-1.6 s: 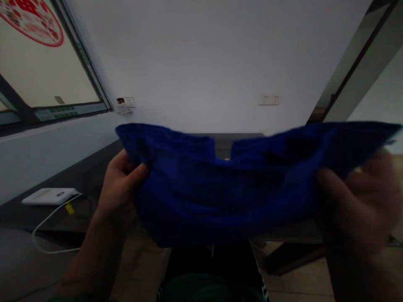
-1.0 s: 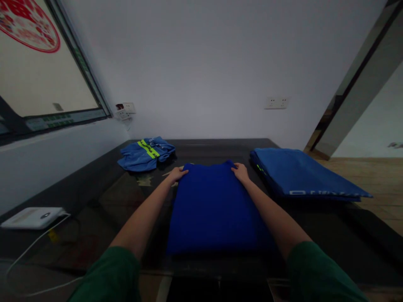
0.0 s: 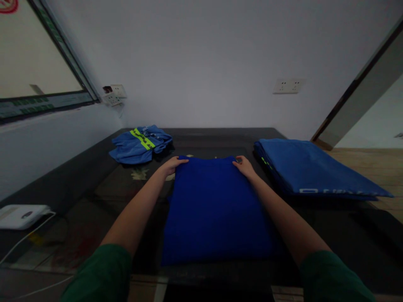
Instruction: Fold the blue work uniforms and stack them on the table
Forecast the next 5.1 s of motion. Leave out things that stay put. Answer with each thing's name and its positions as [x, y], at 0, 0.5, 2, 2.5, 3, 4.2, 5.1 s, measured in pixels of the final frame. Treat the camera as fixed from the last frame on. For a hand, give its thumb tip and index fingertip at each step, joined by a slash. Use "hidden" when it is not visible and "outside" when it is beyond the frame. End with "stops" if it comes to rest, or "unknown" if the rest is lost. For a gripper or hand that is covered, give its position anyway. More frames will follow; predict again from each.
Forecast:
left hand: [190, 163]/[187, 162] [192, 154]/[191, 154] [188, 167]/[184, 162] [185, 158]/[181, 163] [186, 158]/[184, 164] [196, 168]/[192, 160] [196, 204]/[201, 190]
right hand: [233, 164]/[235, 159] [234, 159]/[235, 153] [231, 165]/[237, 158] [237, 159]/[236, 162] [236, 159]/[235, 161] [224, 162]/[228, 157] [227, 198]/[225, 185]

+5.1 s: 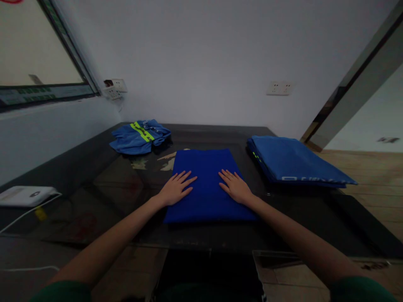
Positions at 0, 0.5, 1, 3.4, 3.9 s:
dark royal-blue work garment: [207, 181] [207, 181] [207, 181] [235, 173] [307, 154]
left hand: [192, 189]/[197, 177] [206, 205]/[209, 189] [194, 218]/[197, 195] [206, 144]/[209, 147] [269, 119]/[274, 121]
right hand: [220, 184]/[219, 174] [220, 195]/[218, 180] [234, 201]/[231, 187] [273, 162]/[267, 148] [355, 146]/[344, 138]

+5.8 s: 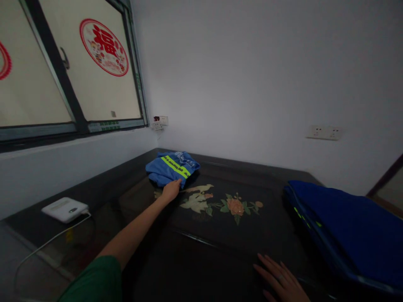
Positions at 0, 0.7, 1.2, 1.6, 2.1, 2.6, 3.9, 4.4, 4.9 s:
light blue work shirt with reflective stripe: [173, 169] [206, 235] [224, 263] [225, 263] [232, 293] [229, 286] hidden hidden hidden
left hand: [179, 185]/[181, 184] outside [165, 301]/[183, 291] [179, 260]/[187, 262] [195, 229]/[197, 223] [199, 241]/[199, 235] unknown

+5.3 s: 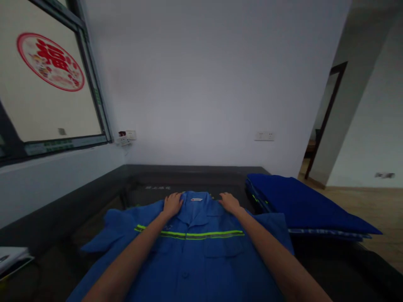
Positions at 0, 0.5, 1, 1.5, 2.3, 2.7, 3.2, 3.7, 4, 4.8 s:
light blue work shirt with reflective stripe: [189, 260] [192, 282] [190, 283] [190, 283] [189, 285] [190, 284] [190, 283] stops
left hand: [184, 194]/[183, 189] [179, 201]/[180, 198] [183, 193]/[184, 197] [183, 192]/[185, 193] [181, 201]/[179, 199] [180, 196]/[180, 195] [180, 195]/[182, 195] [179, 199]/[188, 198] [184, 204]/[188, 208] [191, 206]/[189, 208]
right hand: [220, 200]/[218, 196] [224, 204]/[220, 199] [210, 197]/[210, 195] [212, 197]/[209, 195] [212, 198]/[213, 195] [213, 196]/[214, 195] [212, 195]/[212, 195] [213, 199]/[205, 201] [212, 203]/[207, 207] [205, 212]/[205, 210]

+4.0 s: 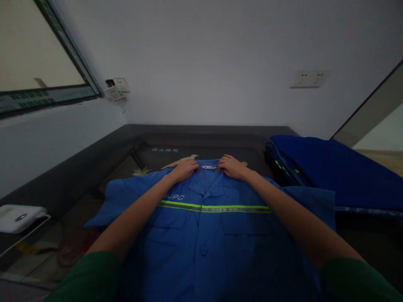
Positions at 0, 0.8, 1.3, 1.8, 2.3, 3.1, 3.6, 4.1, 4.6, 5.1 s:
light blue work shirt with reflective stripe: [203, 241] [203, 239] [203, 236] [203, 236] [205, 218] [209, 198] [208, 203] [208, 209] [207, 214] [207, 214]
left hand: [193, 169]/[198, 173] [201, 172]/[200, 173] [185, 162]/[186, 156] [176, 168]/[175, 170] [177, 156]/[176, 158] [160, 153]/[159, 150] [132, 158]/[131, 157] [134, 168]/[132, 168] [130, 180]/[136, 176] [165, 174]/[170, 169]
right hand: [225, 169]/[220, 173] [218, 179]/[218, 177] [229, 165]/[227, 161] [236, 171]/[239, 170] [235, 155]/[237, 155] [228, 148]/[227, 143] [178, 176]/[178, 167] [175, 177]/[173, 171] [140, 213]/[139, 198] [235, 168]/[232, 159]

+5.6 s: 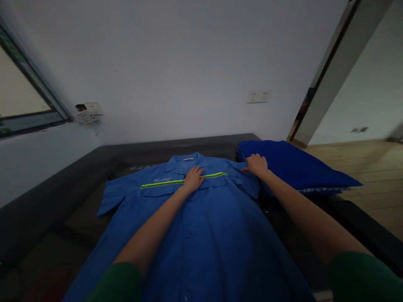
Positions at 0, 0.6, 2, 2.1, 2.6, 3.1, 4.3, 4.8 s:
left hand: [204, 177]/[204, 169] [207, 167]/[206, 161] unknown
right hand: [244, 168]/[247, 163] [252, 152]/[252, 150] [251, 165]/[254, 160] [253, 159]/[254, 156] [262, 156]/[263, 151] [256, 178]/[250, 163] unknown

